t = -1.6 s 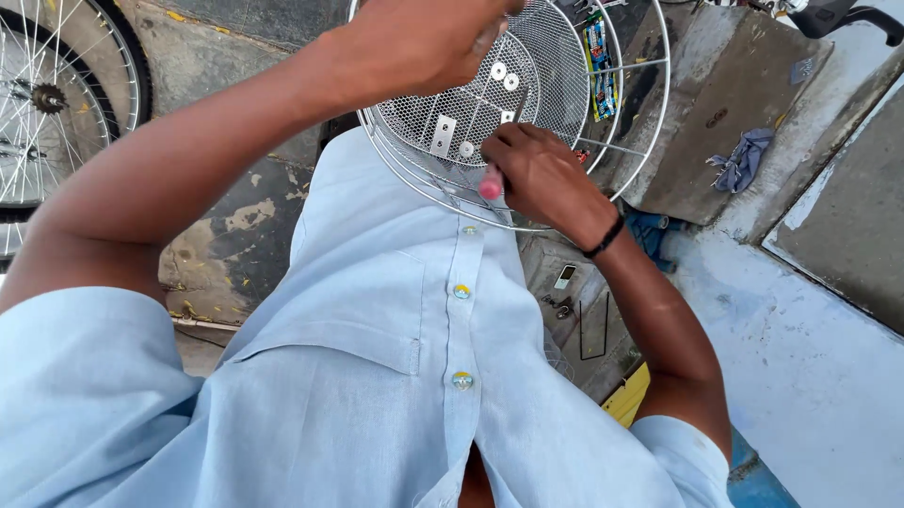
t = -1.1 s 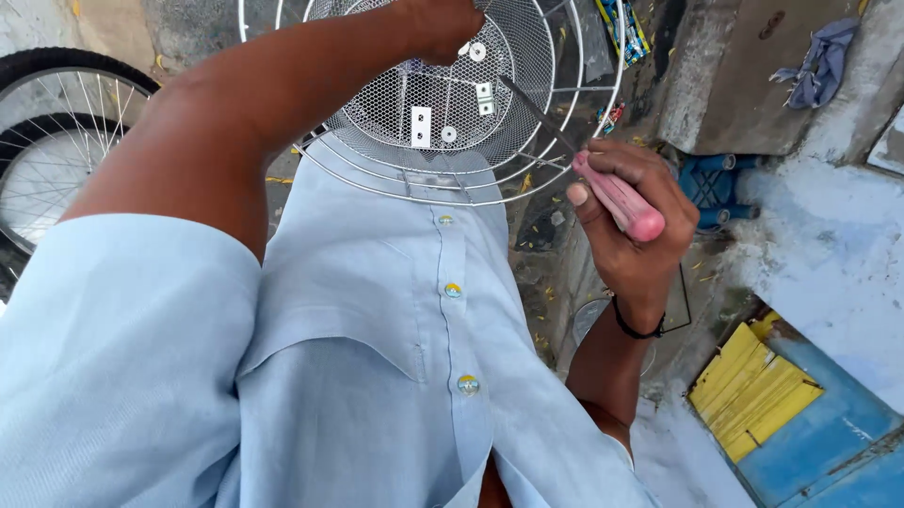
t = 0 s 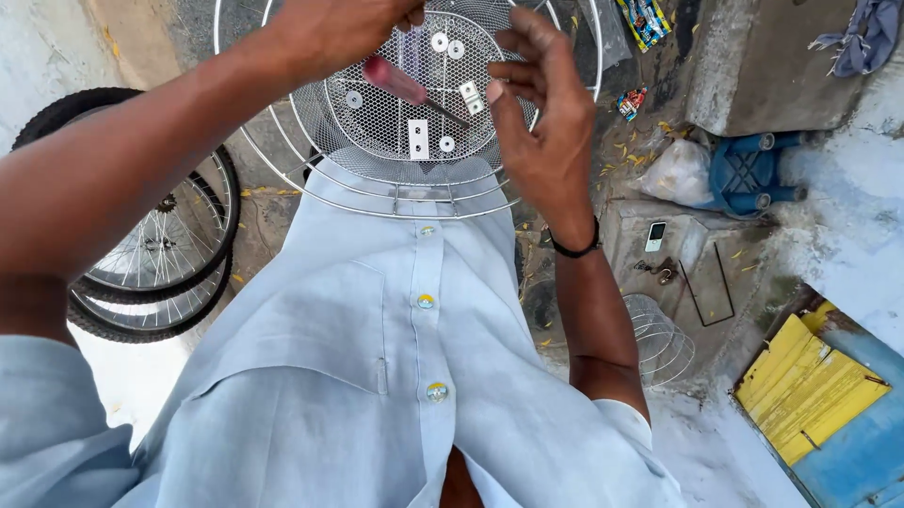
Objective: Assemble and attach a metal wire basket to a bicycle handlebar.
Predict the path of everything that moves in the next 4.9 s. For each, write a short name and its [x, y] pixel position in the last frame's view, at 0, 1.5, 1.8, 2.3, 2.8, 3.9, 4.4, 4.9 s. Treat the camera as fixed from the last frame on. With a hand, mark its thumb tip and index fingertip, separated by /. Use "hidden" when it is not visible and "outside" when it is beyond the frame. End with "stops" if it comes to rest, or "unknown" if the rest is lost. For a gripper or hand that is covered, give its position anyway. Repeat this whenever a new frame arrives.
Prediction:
white wire basket: [410, 82] [410, 82] [410, 82] [410, 82] [427, 77] [431, 81] [434, 84] [464, 86]
round metal washer: [439, 42] [487, 68] [475, 76] [460, 67] hidden hidden hidden hidden
left hand: [425, 16]/[413, 19] [480, 55]/[489, 49] [458, 63]/[474, 63] [442, 51]/[465, 63] unknown
right hand: [475, 87]/[493, 34] [497, 94]/[501, 86] [485, 90]/[488, 78] [460, 76]/[470, 47] outside outside outside unknown

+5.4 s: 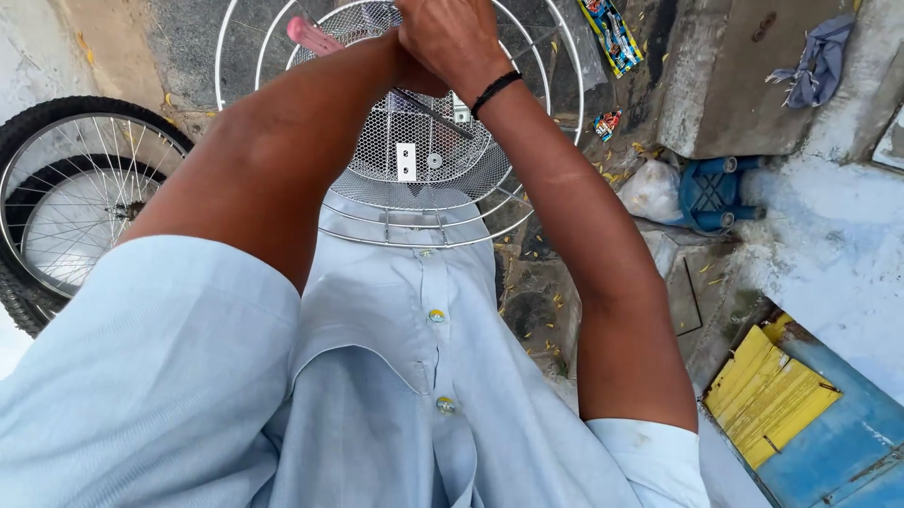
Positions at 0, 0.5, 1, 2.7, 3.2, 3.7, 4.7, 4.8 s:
white wire basket: [407, 113] [412, 103] [413, 95] [400, 80] [401, 80] [346, 82] [447, 57] [374, 81]
left hand: [475, 65]/[474, 59] [418, 99]/[423, 93] outside unknown
right hand: [417, 7]/[412, 7] outside outside outside outside outside outside [398, 5]/[411, 0]

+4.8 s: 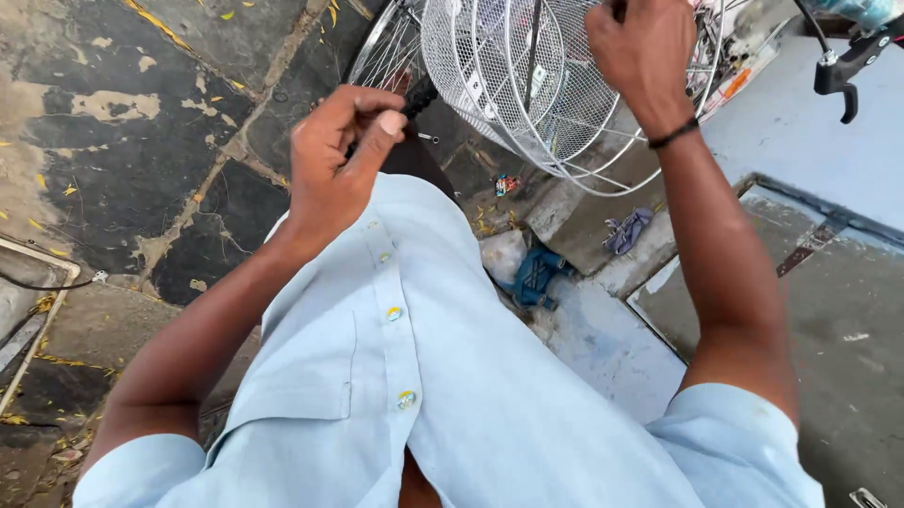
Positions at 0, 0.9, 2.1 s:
white wire basket: [554, 68] [523, 76] [457, 5]
left hand: [401, 121]/[405, 107] [293, 134]/[295, 139] [183, 196]/[187, 198]
right hand: [599, 29]/[608, 32] [518, 69]/[528, 62] [448, 54]/[455, 61]

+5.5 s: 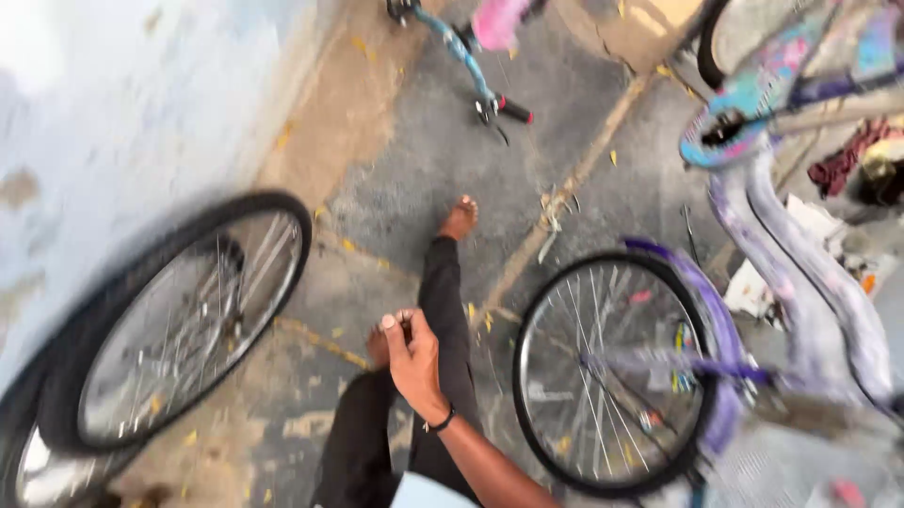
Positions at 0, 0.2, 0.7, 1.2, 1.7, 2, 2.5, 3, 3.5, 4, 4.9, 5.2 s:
white wire basket: [805, 473] [805, 473] [805, 473] [805, 473] [805, 473] [805, 473] [805, 473] [805, 473] [805, 473] [883, 361] [776, 339] [758, 332]
round metal washer: hidden hidden hidden hidden hidden hidden [798, 337] [800, 273] hidden hidden hidden hidden
small metal bolt: hidden hidden hidden hidden hidden [711, 470] outside outside outside outside hidden hidden
right hand: [391, 315]/[395, 322] [453, 351]/[456, 351] [586, 445]/[596, 434] [832, 340]/[831, 334] [696, 250]/[691, 220] [713, 298]/[715, 295] outside outside outside/[886, 295] outside [842, 300]/[858, 310] [829, 280]/[837, 300]

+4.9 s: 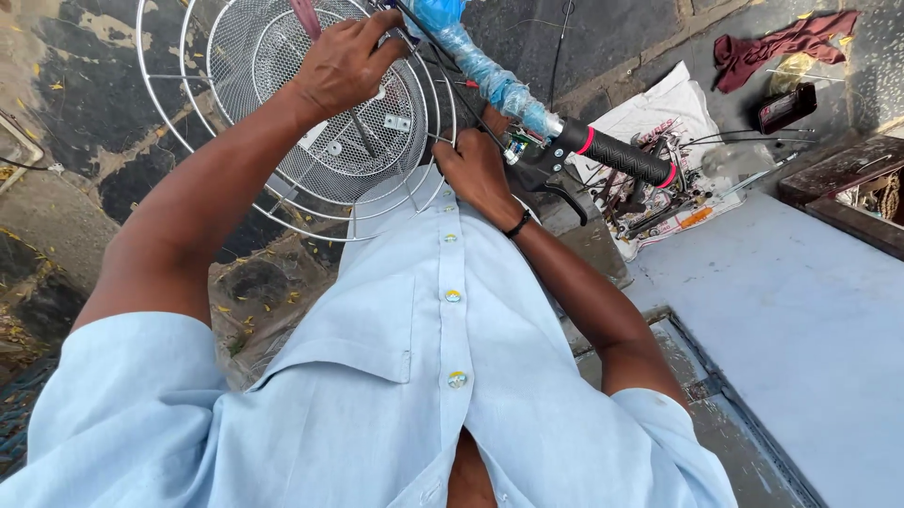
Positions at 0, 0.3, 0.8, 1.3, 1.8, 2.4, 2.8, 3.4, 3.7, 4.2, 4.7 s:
white wire basket: [314, 110] [314, 100] [339, 113] [356, 104] [346, 103] [335, 115] [316, 116] [300, 123] stops
purple bicycle with blue-wrapped handlebar: [438, 14] [438, 14] [438, 14] [435, 7] [414, 5] [439, 21] [442, 14] [444, 11] [436, 8] [451, 5] [458, 6]
left hand: [385, 52]/[401, 43] [394, 49]/[395, 32] [403, 60]/[397, 42] [410, 57]/[401, 40] [398, 55]/[394, 33] [413, 62]/[409, 47] [404, 58]/[408, 28] [400, 47]/[409, 29] stops
right hand: [442, 145]/[454, 166] [463, 135]/[463, 162] [486, 78]/[482, 66] [443, 26]/[439, 20] [436, 39]/[435, 41] [447, 37]/[449, 49] [451, 42]/[436, 25] [444, 45]/[441, 21] [460, 44]/[446, 18] [447, 28]/[444, 12] [455, 17]/[447, 12]

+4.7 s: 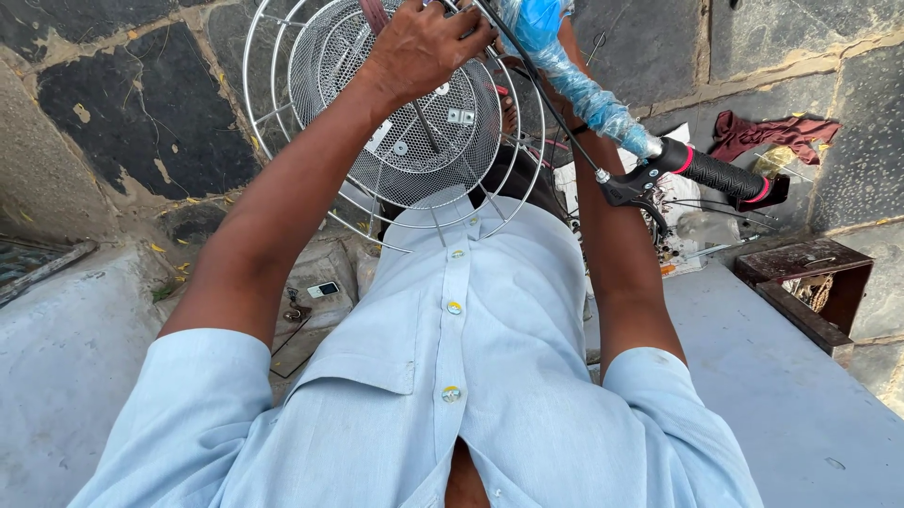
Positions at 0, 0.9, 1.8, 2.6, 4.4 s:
white wire basket: [395, 106] [394, 107] [392, 105] [391, 99] [379, 117]
purple bicycle with blue-wrapped handlebar: [537, 23] [536, 26] [533, 23] [515, 32] [515, 32]
left hand: [470, 42]/[486, 28] [468, 39]/[485, 28] [470, 39]/[479, 24] [460, 37]/[472, 18] [423, 44]/[420, 24]
right hand: [524, 28]/[514, 19] [523, 35]/[520, 25] [521, 53]/[518, 45] [520, 58]/[505, 62] [509, 255]/[519, 254]

